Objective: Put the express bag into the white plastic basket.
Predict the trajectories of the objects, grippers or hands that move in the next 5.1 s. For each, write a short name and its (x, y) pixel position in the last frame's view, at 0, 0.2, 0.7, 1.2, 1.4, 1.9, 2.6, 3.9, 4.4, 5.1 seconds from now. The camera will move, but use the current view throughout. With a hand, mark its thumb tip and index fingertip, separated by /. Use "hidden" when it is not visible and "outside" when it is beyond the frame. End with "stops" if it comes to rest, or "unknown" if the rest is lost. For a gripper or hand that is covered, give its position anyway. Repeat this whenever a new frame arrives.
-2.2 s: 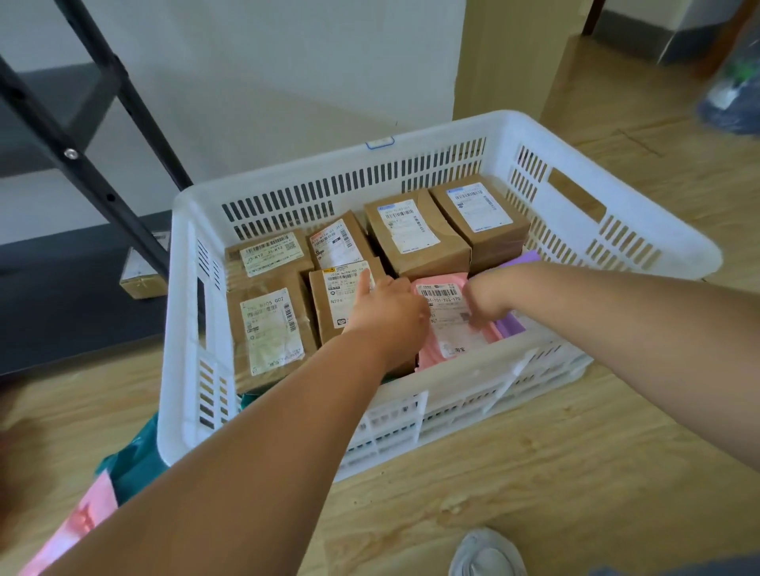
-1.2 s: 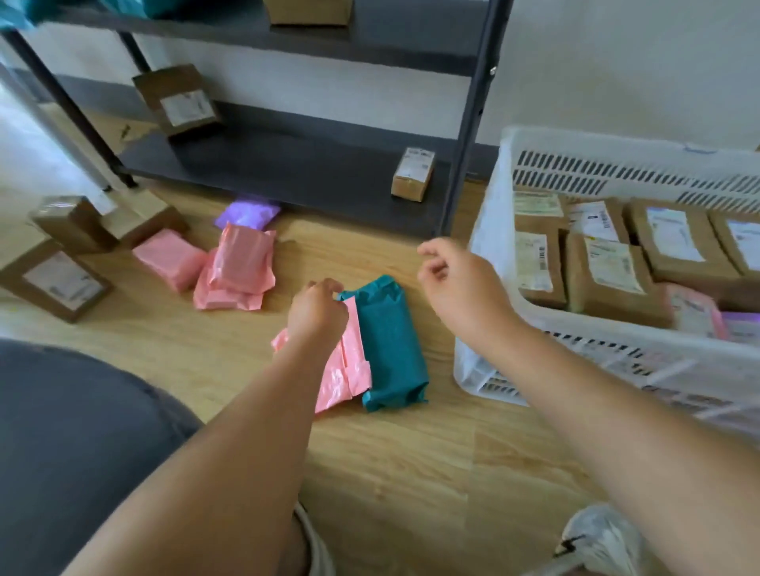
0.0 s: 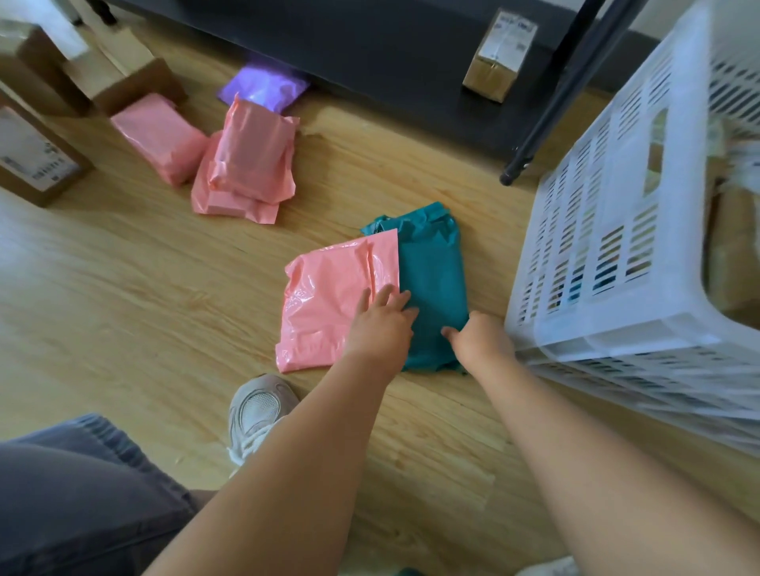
teal express bag: (430, 283) (428, 288) (445, 290) (449, 321) (457, 340) (487, 420) (475, 422) (717, 184) outside outside
left hand: (407, 321)/(414, 293) (399, 334)/(410, 304) (447, 353)/(428, 319) (404, 276)/(402, 284) (402, 275)/(404, 285) (410, 338)/(405, 316) (438, 414)/(423, 416) (642, 218)/(616, 240) outside outside
right hand: (443, 326)/(462, 327) (439, 329)/(457, 330) (474, 304)/(483, 305) (505, 331)/(486, 320) (496, 351)/(492, 321) (505, 367)/(503, 381) (493, 408)/(505, 422) outside outside outside

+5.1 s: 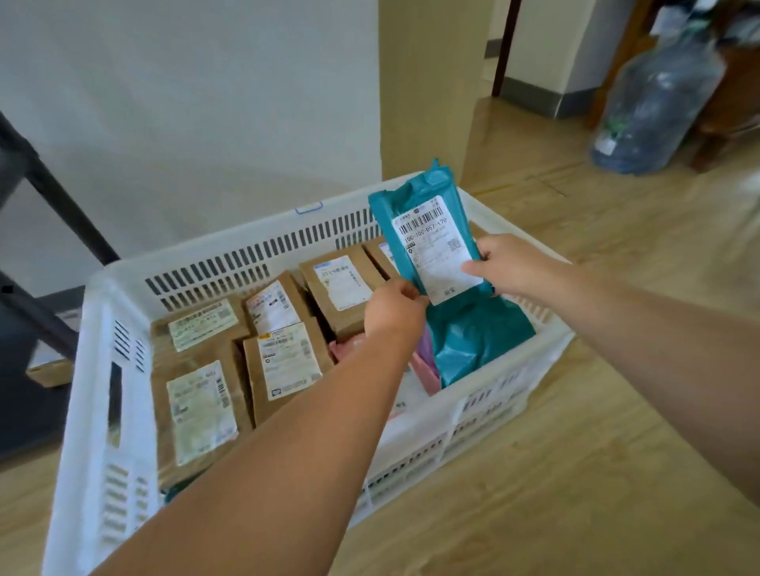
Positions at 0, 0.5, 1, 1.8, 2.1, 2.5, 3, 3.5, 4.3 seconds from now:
teal express bag: (449, 276) (475, 317) (477, 327) (482, 338) (489, 332) (439, 343) stops
left hand: (421, 297)/(419, 297) (469, 354)/(460, 356) (442, 334)/(447, 305) (450, 348)/(461, 314) (437, 335)/(446, 316) (350, 317)/(370, 304) (1, 444)/(43, 384) outside outside
right hand: (459, 265)/(470, 272) (510, 328)/(513, 323) (511, 332)/(520, 329) (497, 352)/(497, 335) (492, 308)/(499, 317) (406, 272)/(411, 279) (189, 302)/(174, 309) outside outside

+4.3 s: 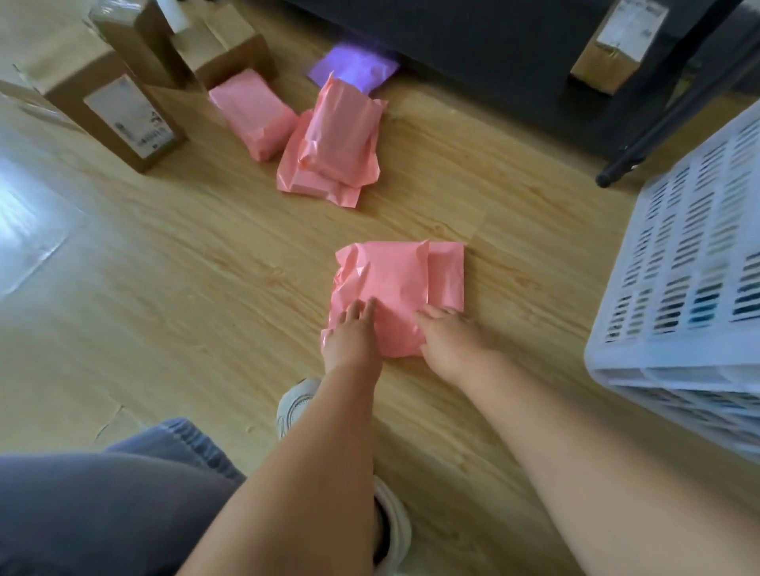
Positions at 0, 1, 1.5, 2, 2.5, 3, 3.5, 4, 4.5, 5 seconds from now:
pink express bag: (380, 295) (470, 270) (536, 262) (664, 245) outside outside outside outside outside outside
left hand: (365, 345)/(368, 294) (453, 256)/(450, 239) (539, 286)/(542, 294) outside outside outside outside outside outside outside
right hand: (430, 335)/(415, 303) (565, 283)/(542, 287) (745, 298)/(702, 284) outside outside unknown

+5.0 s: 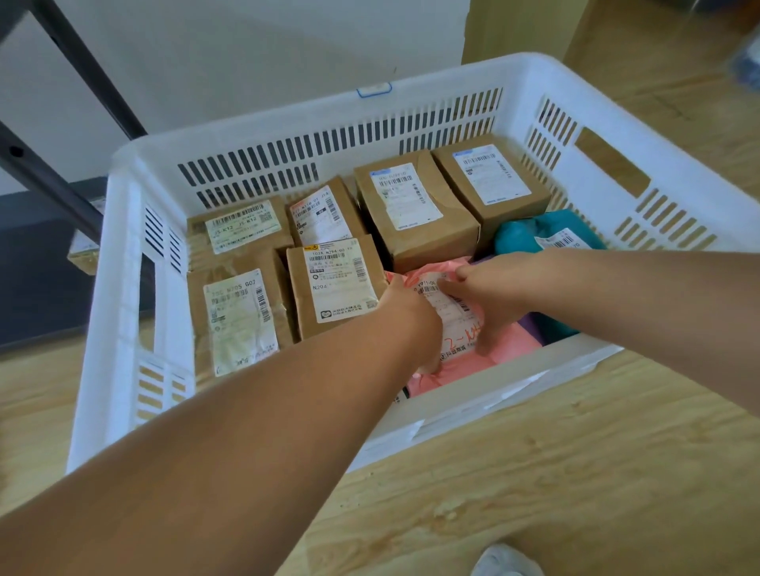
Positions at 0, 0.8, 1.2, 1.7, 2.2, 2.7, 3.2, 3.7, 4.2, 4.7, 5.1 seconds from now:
pink express bag: (461, 323) (448, 300) stops
flat pink express bag: outside outside outside outside outside outside outside outside outside outside (258, 235)
left hand: (433, 360)/(413, 346) (418, 302)/(403, 263) (72, 341)/(64, 283) outside outside outside outside outside outside outside (171, 314)/(137, 280)
right hand: (479, 360)/(437, 280) (476, 242)/(452, 251) (259, 253)/(234, 250) outside outside outside outside outside outside (43, 452)/(31, 372) (393, 191)/(367, 149)

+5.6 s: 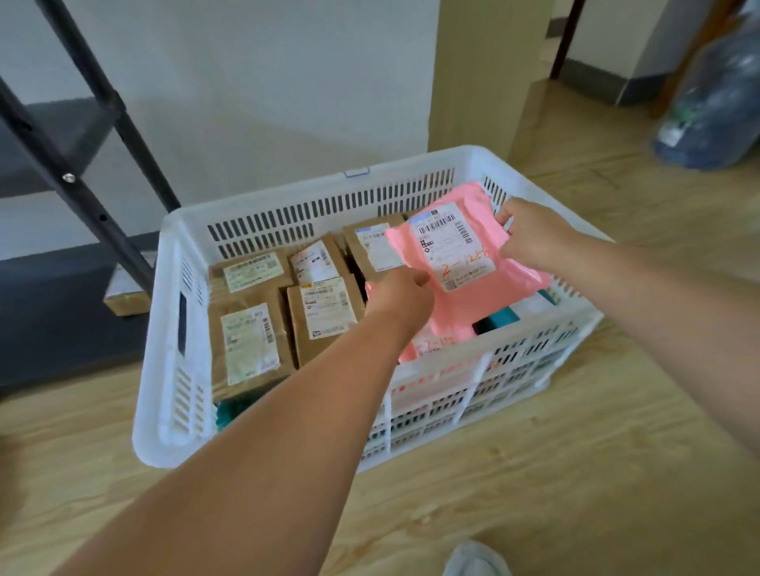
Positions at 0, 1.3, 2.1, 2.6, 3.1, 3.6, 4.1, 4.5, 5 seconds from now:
flat pink express bag: (465, 255) (492, 298) (465, 311) stops
small thick pink express bag: outside outside outside outside outside outside outside outside (20, 527)
left hand: (416, 284)/(431, 273) (440, 361)/(452, 334) (323, 268)/(334, 240) outside outside outside outside outside outside
right hand: (510, 248)/(497, 231) (516, 321)/(481, 297) (389, 231)/(380, 240) (49, 275)/(39, 276) outside outside outside outside (8, 517)/outside

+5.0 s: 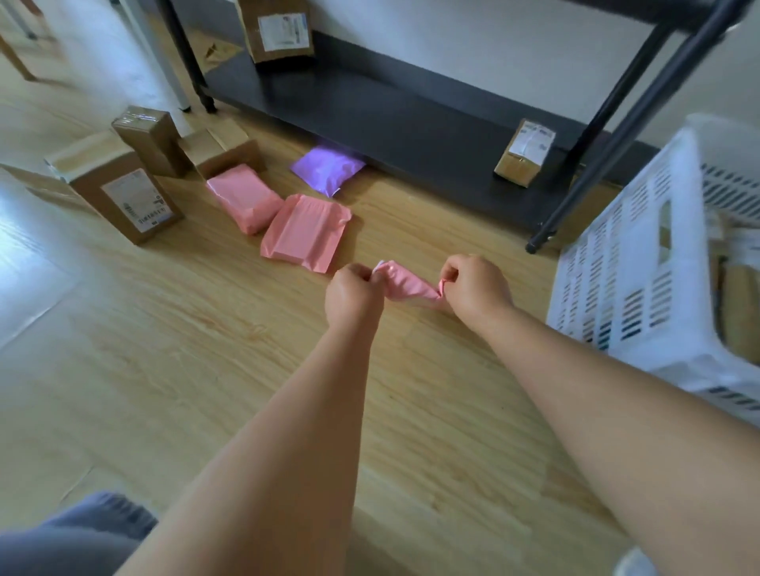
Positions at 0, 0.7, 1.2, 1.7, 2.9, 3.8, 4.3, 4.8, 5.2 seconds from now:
small thick pink express bag: (410, 285) (467, 445) (456, 440) (460, 453) (620, 244) outside (691, 368) (667, 369) (662, 370)
left hand: (383, 265)/(379, 281) (447, 430)/(450, 445) (439, 458)/(419, 436) (451, 467)/(440, 471) (650, 268)/(645, 277) outside (741, 340)/(730, 348) (709, 335)/(697, 340) (724, 372)/(674, 360)
right hand: (452, 282)/(441, 285) (525, 455)/(509, 433) (511, 481)/(514, 442) (485, 507)/(489, 489) (747, 336)/(756, 320) outside outside outside outside/(754, 414)

